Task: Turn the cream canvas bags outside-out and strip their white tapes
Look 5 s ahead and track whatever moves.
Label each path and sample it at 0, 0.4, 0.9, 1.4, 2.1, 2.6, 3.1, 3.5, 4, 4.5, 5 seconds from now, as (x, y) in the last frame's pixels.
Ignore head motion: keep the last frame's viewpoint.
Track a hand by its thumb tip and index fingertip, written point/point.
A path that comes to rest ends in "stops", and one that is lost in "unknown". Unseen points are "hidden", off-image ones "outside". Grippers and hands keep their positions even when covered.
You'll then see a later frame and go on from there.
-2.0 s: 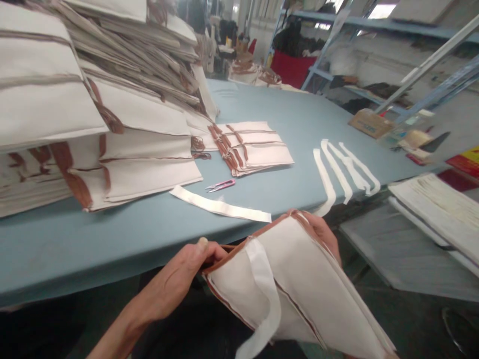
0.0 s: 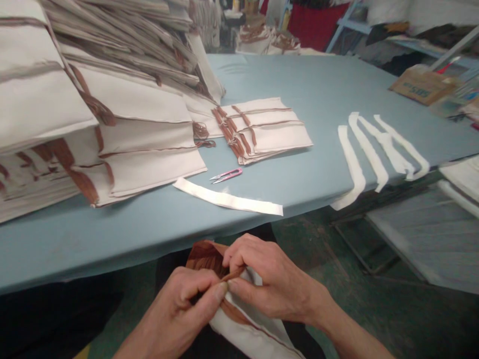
cream canvas bag with brown trim: (239, 319) (243, 305) (237, 273) (215, 277) (206, 275) (205, 274) (201, 275) (198, 272) (204, 273) stops
white fabric tape strip: (227, 200) (227, 200) (227, 200) (227, 200) (227, 200) (227, 200) (202, 198) (202, 197) (203, 198) (246, 179) (296, 193)
left hand: (236, 280)/(201, 317) (209, 269)/(219, 303) (211, 242)/(203, 269) (200, 245)/(203, 258) (195, 240)/(200, 247) (195, 239)/(200, 249) (192, 220)/(197, 202) (192, 214)/(202, 199) (195, 212)/(200, 200) (198, 214)/(199, 202) (200, 214)/(198, 201)
right hand: (229, 279)/(238, 285) (232, 266)/(235, 269) (242, 236)/(237, 228) (230, 208)/(229, 204) (201, 199)/(205, 195) (204, 198)/(206, 198) (204, 201)/(205, 197) (204, 200)/(205, 198) (210, 196)/(207, 199) (247, 166)/(243, 174) (295, 182)/(299, 195)

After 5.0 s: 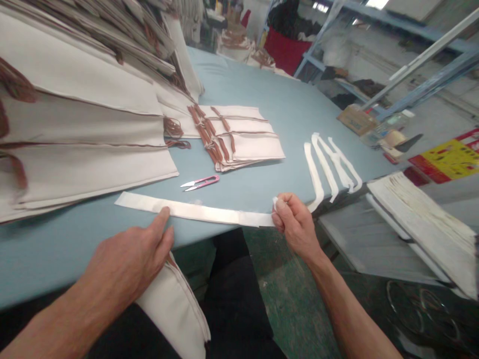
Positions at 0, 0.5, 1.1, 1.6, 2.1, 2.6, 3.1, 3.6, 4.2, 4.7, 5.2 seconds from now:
cream canvas bag with brown trim: (168, 309) (174, 319) (181, 332) (182, 274) (196, 279) (203, 310) (197, 305) (200, 298) (198, 291) (195, 294) (190, 291)
white fabric tape strip: (274, 206) (304, 243) (289, 245) (250, 268) (236, 290) (205, 292) (198, 291) (218, 280) (215, 294) (213, 283) (208, 275)
right hand: (275, 197)/(277, 209) (320, 219)/(323, 227) (352, 226)/(322, 241) (312, 326)/(281, 327) (254, 284)/(256, 274) (238, 293)/(240, 291) (211, 290)/(214, 301) (229, 273)/(235, 285) (230, 284)/(232, 298) (221, 285)/(223, 281) (214, 277)/(216, 280)

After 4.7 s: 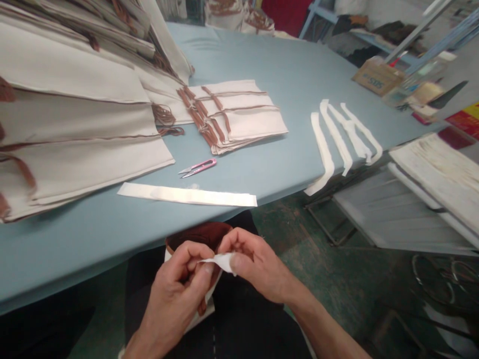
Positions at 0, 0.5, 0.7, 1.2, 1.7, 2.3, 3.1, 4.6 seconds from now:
cream canvas bag with brown trim: (195, 271) (190, 268) (190, 268) (189, 268) (191, 271) (193, 278) (200, 284) (172, 279)
white fabric tape strip: (225, 263) (219, 257) (217, 257) (220, 255) (219, 256) (221, 256) (226, 262) (202, 281)
left hand: (212, 259)/(209, 267) (221, 259)/(218, 267) (220, 260)/(217, 267) (221, 257)/(216, 268) (221, 257)/(217, 275) (220, 254)/(218, 266) (231, 259)/(223, 277) (184, 277)/(186, 299)
right hand: (215, 261)/(221, 258) (213, 256)/(217, 258) (213, 256)/(219, 263) (214, 253)/(223, 261) (219, 253)/(224, 262) (217, 251)/(224, 261) (219, 252)/(226, 261) (189, 274)/(203, 275)

